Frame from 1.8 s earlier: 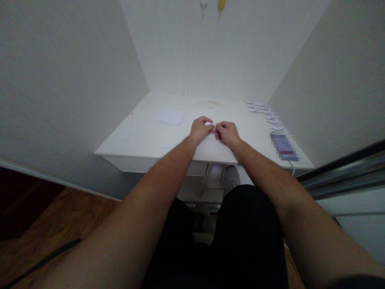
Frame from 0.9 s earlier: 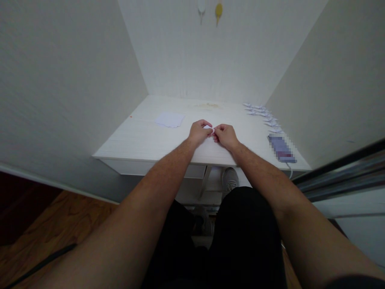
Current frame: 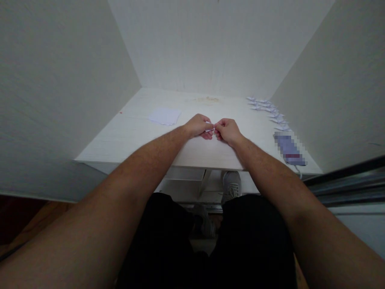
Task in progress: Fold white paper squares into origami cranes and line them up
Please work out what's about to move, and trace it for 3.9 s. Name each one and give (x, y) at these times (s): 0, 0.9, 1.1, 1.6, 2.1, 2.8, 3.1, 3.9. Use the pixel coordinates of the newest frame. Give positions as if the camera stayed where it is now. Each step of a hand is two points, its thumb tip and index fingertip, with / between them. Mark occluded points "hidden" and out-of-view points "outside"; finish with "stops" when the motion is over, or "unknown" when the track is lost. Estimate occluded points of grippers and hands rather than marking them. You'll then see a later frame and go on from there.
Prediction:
small folded white paper: (212, 128) (205, 121) (204, 122) (205, 121) (204, 115) (203, 117) (203, 113) (207, 116)
left hand: (216, 129)/(212, 130) (208, 118)/(204, 122) (207, 123)/(204, 124) (207, 125)/(204, 127) (205, 115)/(202, 115) (204, 113)/(204, 114) (206, 116)/(201, 114) (204, 117)/(206, 112)
right hand: (213, 126)/(215, 127) (208, 117)/(210, 120) (208, 119)/(210, 122) (205, 120)/(208, 123) (207, 116)/(209, 122) (205, 119)/(208, 123) (205, 117)/(207, 121) (207, 115)/(209, 113)

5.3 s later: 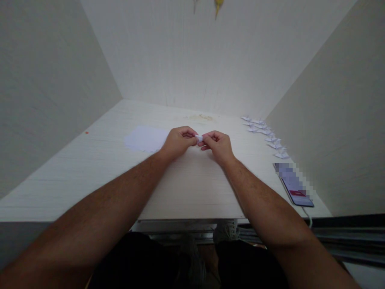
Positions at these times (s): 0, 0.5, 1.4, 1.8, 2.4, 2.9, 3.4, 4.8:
right hand: (201, 135)/(203, 138) (198, 139)/(201, 141) (199, 140)/(203, 142) (197, 140)/(201, 143) (196, 141)/(202, 145) (203, 138)/(204, 143) (202, 138)/(203, 139) (198, 142)/(196, 140)

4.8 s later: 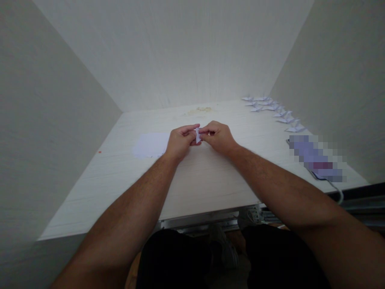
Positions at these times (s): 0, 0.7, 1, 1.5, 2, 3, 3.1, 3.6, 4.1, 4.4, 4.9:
left hand: (200, 133)/(200, 126) (204, 142)/(202, 127) (204, 141)/(202, 127) (204, 141)/(203, 128) (205, 140)/(203, 128) (203, 138)/(201, 128) (203, 137)/(200, 127) (206, 138)/(203, 127) (206, 140)/(204, 128) (205, 139)/(202, 128) (201, 139)/(201, 128)
right hand: (200, 136)/(197, 134) (201, 135)/(198, 134) (201, 135)/(198, 134) (200, 136)/(199, 134) (203, 137)/(203, 137) (207, 131)/(205, 133) (204, 132)/(203, 131) (205, 129)/(206, 130) (206, 129)/(206, 131) (205, 132)/(205, 130) (206, 134)/(207, 133)

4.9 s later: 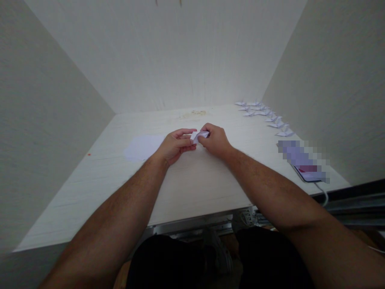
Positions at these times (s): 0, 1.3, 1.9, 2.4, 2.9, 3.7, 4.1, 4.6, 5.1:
left hand: (195, 142)/(195, 132) (191, 141)/(194, 134) (189, 140)/(192, 135) (195, 136)/(190, 137) (193, 133)/(188, 136) (192, 138)/(187, 135) (193, 138)/(187, 137) (193, 134)/(190, 137) (195, 134)/(191, 140)
right hand: (200, 137)/(201, 137) (202, 135)/(196, 135) (201, 138)/(197, 135) (194, 139)/(196, 132) (190, 141)/(196, 133) (191, 137)/(193, 137) (193, 135)/(196, 137) (194, 134)/(198, 137) (194, 136)/(200, 138)

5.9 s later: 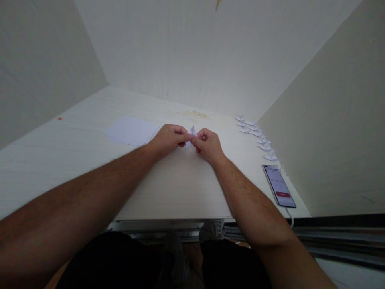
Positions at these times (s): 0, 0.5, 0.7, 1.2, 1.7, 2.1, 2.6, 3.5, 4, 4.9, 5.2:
right hand: (186, 135)/(198, 141) (193, 138)/(195, 125) (192, 143)/(191, 141) (190, 144)/(194, 146) (191, 139)/(198, 135) (187, 139)/(198, 142) (189, 137)/(196, 140) (197, 132)/(203, 136) (199, 131)/(204, 134) (198, 129)/(202, 135) (197, 129)/(202, 135)

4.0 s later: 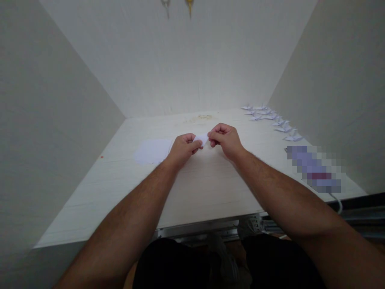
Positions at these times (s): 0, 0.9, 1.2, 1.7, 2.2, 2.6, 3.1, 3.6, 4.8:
left hand: (205, 143)/(196, 146) (205, 141)/(200, 144) (206, 142)/(200, 146) (206, 141)/(201, 146) (204, 139)/(200, 143) (203, 139)/(199, 144) (202, 139)/(205, 141) (199, 140)/(196, 136) (202, 142)/(199, 138)
right hand: (207, 134)/(212, 135) (205, 132)/(211, 136) (204, 132)/(211, 137) (206, 132)/(212, 136) (211, 128)/(217, 134) (211, 128)/(217, 133) (208, 133)/(210, 134) (203, 139)/(206, 137) (201, 140)/(205, 139)

